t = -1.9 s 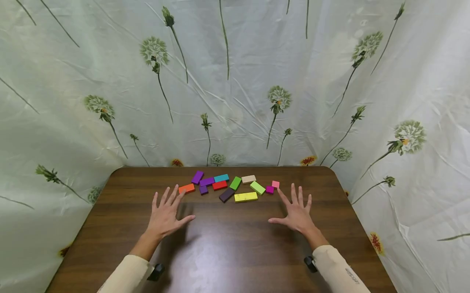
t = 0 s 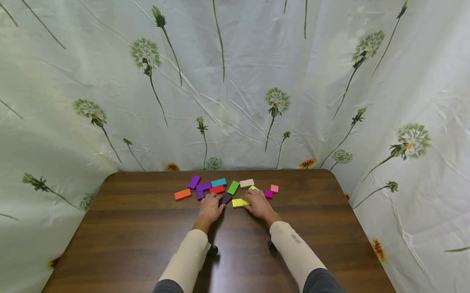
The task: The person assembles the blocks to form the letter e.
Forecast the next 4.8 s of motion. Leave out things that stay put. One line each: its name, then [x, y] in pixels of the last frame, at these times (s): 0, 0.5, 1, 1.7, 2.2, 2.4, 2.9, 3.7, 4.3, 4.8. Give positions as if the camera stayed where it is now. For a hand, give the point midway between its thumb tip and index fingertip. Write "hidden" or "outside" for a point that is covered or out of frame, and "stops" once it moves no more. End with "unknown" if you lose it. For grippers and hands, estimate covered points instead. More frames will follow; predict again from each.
long yellow block: [242, 203] [241, 202] [240, 220] [238, 230] stops
dark brownish-purple block: [226, 199] [226, 199] [226, 199] [226, 199] [226, 200] [226, 200] [216, 214] [217, 230] stops
left hand: [221, 201] [220, 202] [221, 201] [220, 202] [220, 203] [219, 203] [208, 217] [211, 232] stops
right hand: [240, 203] [240, 204] [237, 223] [235, 232] stops

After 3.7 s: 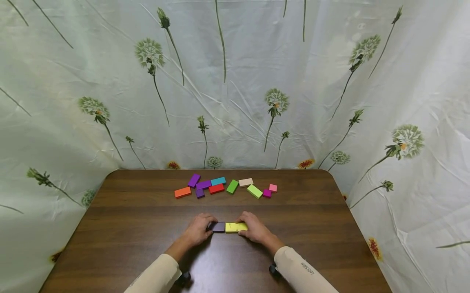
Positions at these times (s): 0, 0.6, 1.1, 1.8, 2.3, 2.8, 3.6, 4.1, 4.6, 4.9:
light lime block: [255, 191] [255, 191] [255, 191] [255, 191] [255, 191] [255, 191] [253, 190] [253, 190] [249, 193] [247, 200]
right hand: [233, 230] [233, 230] [233, 230] [233, 230] [233, 231] [236, 222] [249, 191] [249, 191] [246, 196] [244, 202]

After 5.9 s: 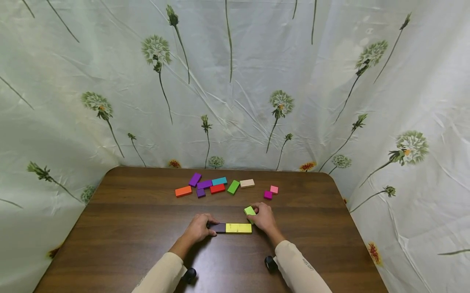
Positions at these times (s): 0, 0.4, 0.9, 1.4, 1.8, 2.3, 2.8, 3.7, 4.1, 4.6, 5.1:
beige block: [247, 183] [247, 183] [247, 183] [247, 183] [247, 183] [247, 183] [247, 183] [247, 184] [244, 189] [238, 201] [237, 202]
right hand: [246, 213] [244, 213] [245, 213] [245, 213] [245, 213] [246, 212] [247, 198] [247, 186] [244, 192] [237, 204] [235, 204]

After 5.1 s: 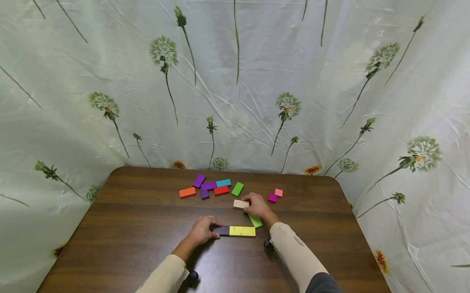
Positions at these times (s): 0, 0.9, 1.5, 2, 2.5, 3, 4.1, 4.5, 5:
green block: [238, 189] [238, 189] [238, 189] [238, 189] [238, 189] [238, 189] [237, 187] [235, 189] [227, 197]
right hand: [239, 207] [238, 208] [239, 209] [239, 209] [239, 209] [238, 208] [231, 189] [232, 190] [224, 199]

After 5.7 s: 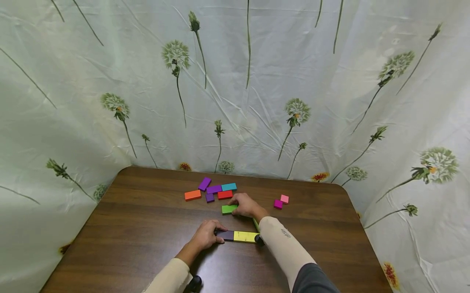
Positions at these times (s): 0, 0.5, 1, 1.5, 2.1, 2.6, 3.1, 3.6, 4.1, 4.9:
left hand: [222, 238] [222, 238] [222, 239] [222, 239] [222, 239] [222, 238] [223, 238] [222, 238] [222, 238] [206, 213]
right hand: [227, 210] [227, 211] [227, 211] [228, 210] [238, 216] [240, 236] stops

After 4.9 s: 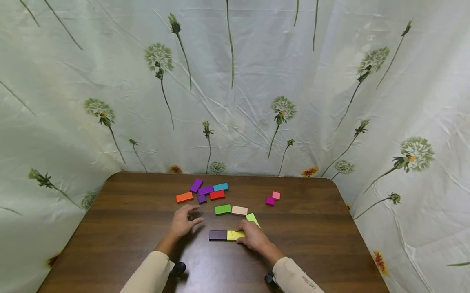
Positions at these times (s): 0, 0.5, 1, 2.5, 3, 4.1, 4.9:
orange block: [184, 197] [185, 197] [187, 201] [207, 217] stops
left hand: [198, 215] [182, 199] [182, 203] [201, 220] stops

